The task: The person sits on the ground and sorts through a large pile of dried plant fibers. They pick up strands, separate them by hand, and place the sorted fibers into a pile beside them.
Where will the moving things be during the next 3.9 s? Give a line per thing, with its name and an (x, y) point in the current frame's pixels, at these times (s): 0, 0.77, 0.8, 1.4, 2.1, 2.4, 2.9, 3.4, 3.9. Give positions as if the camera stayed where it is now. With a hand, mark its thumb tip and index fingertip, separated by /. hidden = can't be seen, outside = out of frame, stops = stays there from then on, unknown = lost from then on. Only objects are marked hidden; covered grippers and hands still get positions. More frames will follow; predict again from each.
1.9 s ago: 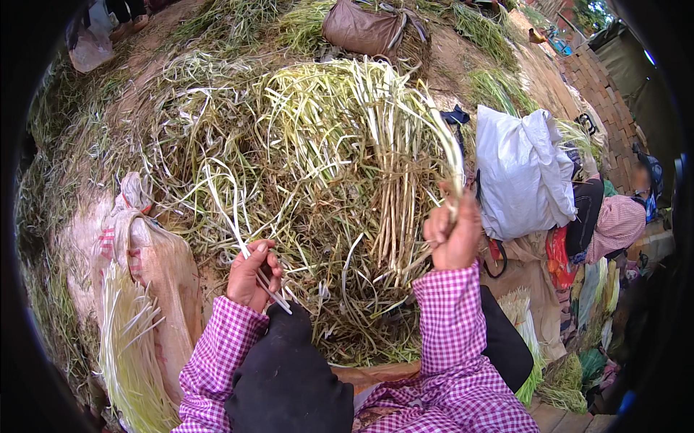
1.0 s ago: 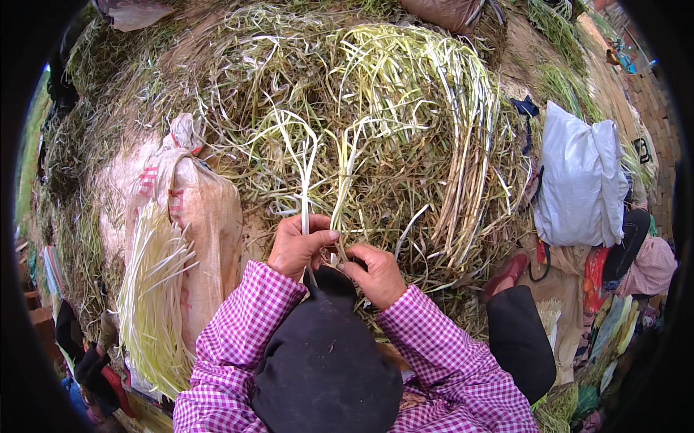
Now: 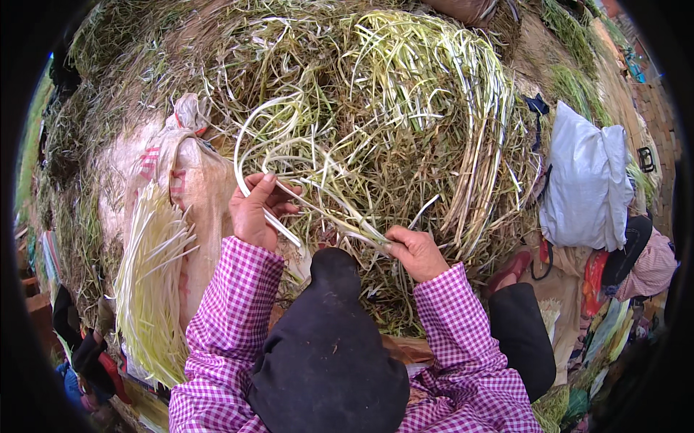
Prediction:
bunch of peeled white stalks: (241, 182) (222, 135) (222, 136) (312, 199) (304, 185) (304, 187) (315, 183) (302, 193) (275, 186)
long pale stalk: (320, 208) (307, 168) (308, 169) (314, 202) hidden hidden hidden hidden hidden
long pale stalk: hidden hidden hidden hidden (489, 135) (523, 139) (400, 173) (345, 185) (302, 179)
left hand: (269, 175)/(267, 174) (252, 118)/(250, 122) (252, 118)/(250, 122) (321, 206)/(348, 207) (324, 191)/(339, 191) (322, 194)/(337, 193) (347, 201)/(352, 195) (336, 213)/(335, 207) (309, 187)/(305, 183)
right hand: (390, 246)/(386, 243) (366, 255)/(347, 251) (354, 262)/(337, 255) (332, 256)/(329, 259) (478, 152)/(483, 148) (529, 146)/(530, 143) (386, 227)/(377, 231) (340, 249)/(336, 248) (376, 233)/(377, 233)

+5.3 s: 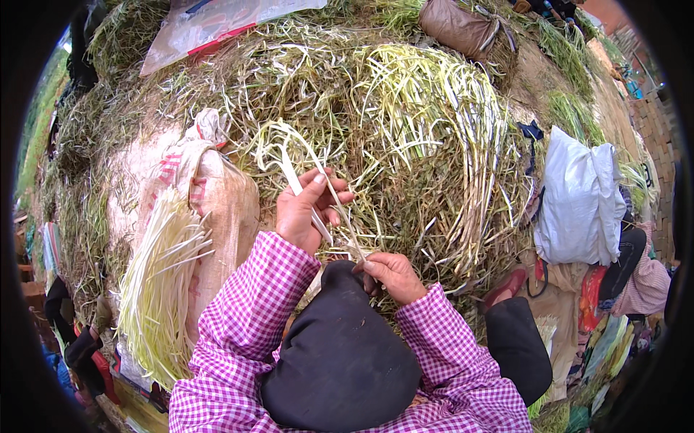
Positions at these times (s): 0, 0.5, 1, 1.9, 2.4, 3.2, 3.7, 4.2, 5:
bunch of peeled white stalks: (292, 179) (337, 197) (327, 193) (304, 181) (283, 146) (318, 197) (315, 190) (331, 208) (299, 195)
long pale stalk: (331, 189) (366, 189) (353, 196) (336, 192) (323, 153) (459, 188) (337, 189) (337, 205) hidden
left hand: (319, 176)/(327, 172) (368, 224)/(368, 194) (357, 203)/(355, 202) (338, 187)/(330, 185) (322, 154)/(323, 147) (340, 219)/(344, 209) (340, 191)/(347, 192) (345, 218)/(356, 218) (319, 193)/(329, 190)
right hand: (366, 263)/(357, 270) (371, 217)/(374, 209) (387, 239)/(387, 238) (379, 266)/(380, 265) (401, 276)/(400, 273) (463, 182)/(460, 181) (396, 223)/(397, 220) (349, 269)/(344, 263) (520, 152)/(516, 154)

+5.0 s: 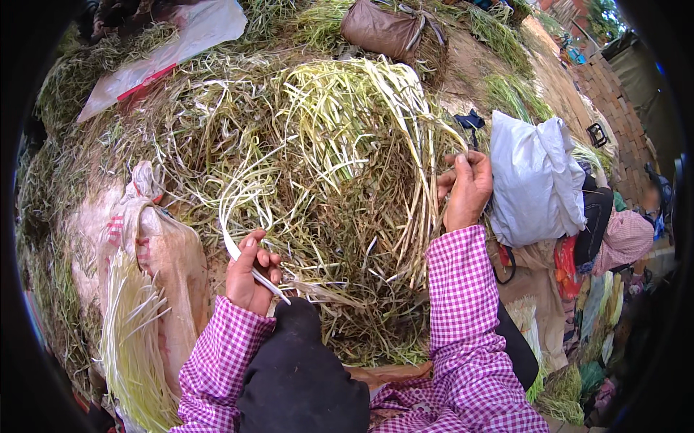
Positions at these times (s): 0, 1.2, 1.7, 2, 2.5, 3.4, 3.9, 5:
bunch of peeled white stalks: (231, 244) (291, 231) (295, 244) (246, 255) (185, 237) (182, 204) (241, 275) (271, 217)
long pale stalk: (458, 143) (329, 226) (337, 231) (281, 246) (227, 236) (242, 214) (246, 273) hidden
left hand: (250, 238)/(260, 233) (314, 255)/(313, 249) (317, 270)/(323, 266) (285, 276)/(291, 269) (205, 225)/(205, 218) (200, 189)/(202, 186) (258, 286)/(272, 269) (309, 231)/(309, 221)
right hand: (455, 153)/(450, 157) (326, 288)/(329, 281) (331, 259)/(331, 260) (368, 237)/(365, 235) (353, 270)/(351, 272) (299, 302)/(291, 297) (293, 327)/(292, 324) (347, 252)/(346, 241)

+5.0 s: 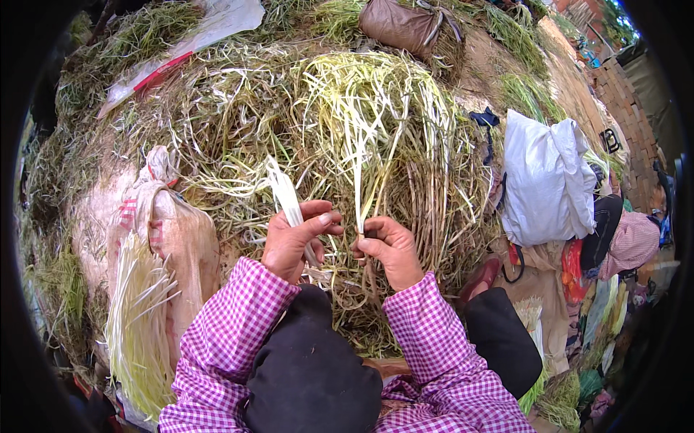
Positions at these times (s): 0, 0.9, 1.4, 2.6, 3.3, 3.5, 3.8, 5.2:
bunch of peeled white stalks: (288, 202) (284, 208) (219, 206) (259, 206) (288, 209) (238, 198) (185, 197) (280, 241)
long pale stalk: (360, 211) (325, 201) (265, 187) (409, 171) (298, 151) (256, 200) (236, 221) (298, 249)
left hand: (326, 217)/(326, 208) (327, 222)/(330, 217) (257, 203)/(260, 198) (288, 226)/(291, 215) (309, 220)/(321, 214) (255, 199)/(276, 201) (196, 185)/(213, 186) (296, 251)/(321, 257)
right hand: (363, 240)/(362, 229) (356, 238)/(358, 236) (399, 263)/(402, 262) (412, 173)/(406, 175) (302, 154)/(298, 151) (297, 214)/(282, 218) (320, 253)/(314, 258) (317, 297)/(314, 296)

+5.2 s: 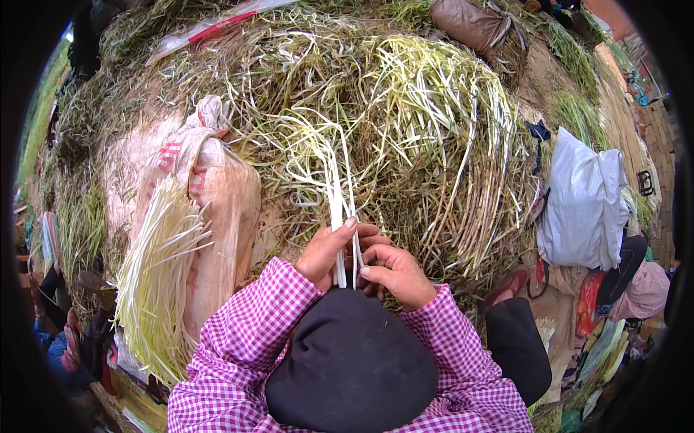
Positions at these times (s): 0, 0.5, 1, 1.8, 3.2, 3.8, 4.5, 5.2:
bunch of peeled white stalks: (336, 206) (329, 210) (328, 184) (341, 184) (237, 165) (285, 182) (259, 157) (311, 197)
long pale stalk: (354, 216) (339, 208) hidden hidden hidden hidden hidden hidden
long pale stalk: (464, 168) (464, 168) (469, 160) (471, 178) (282, 148) (370, 195) (302, 177) (346, 192)
left hand: (353, 218)/(374, 229) (355, 233)/(373, 230) (355, 192)/(366, 188) (377, 199)/(379, 192) (264, 157)/(265, 148) (323, 184)/(323, 173) (288, 146)/(294, 147) (341, 193)/(343, 190)
right hand: (364, 269)/(359, 268) (335, 274)/(329, 273) (463, 176)/(465, 176) (452, 202)/(444, 199) (441, 235)/(444, 226) (384, 242)/(382, 238) (392, 303)/(388, 297) (367, 255)/(364, 251)

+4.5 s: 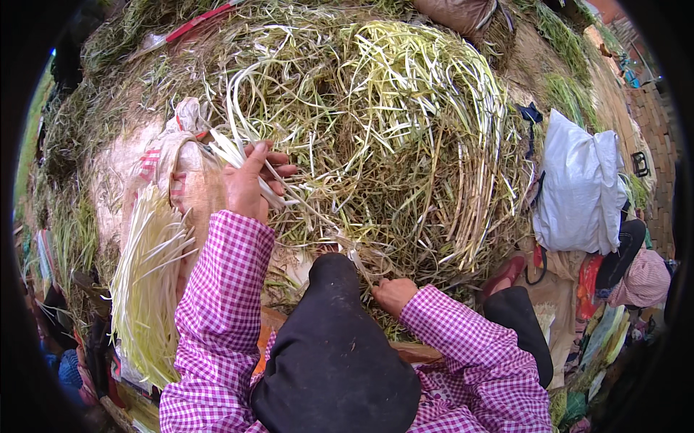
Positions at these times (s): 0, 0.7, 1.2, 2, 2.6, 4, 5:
bunch of peeled white stalks: (234, 158) (290, 196) (293, 209) (286, 208) (312, 185) (335, 192) (194, 130)
long pale stalk: (276, 176) (320, 191) (311, 211) hidden hidden hidden hidden
long pale stalk: hidden hidden hidden (480, 160) (439, 177) (386, 198) (274, 148)
left hand: (263, 145)/(270, 144) (321, 190)/(324, 187) (320, 219)/(331, 213) (319, 215)/(330, 213) (351, 198)/(355, 191) (391, 234)/(394, 224) (229, 102)/(237, 98)
right hand: (385, 299)/(381, 292) (353, 254)/(351, 249) (341, 270)/(344, 267) (495, 170)/(483, 171) (448, 199)/(446, 196) (427, 182)/(431, 176) (382, 221)/(392, 203)

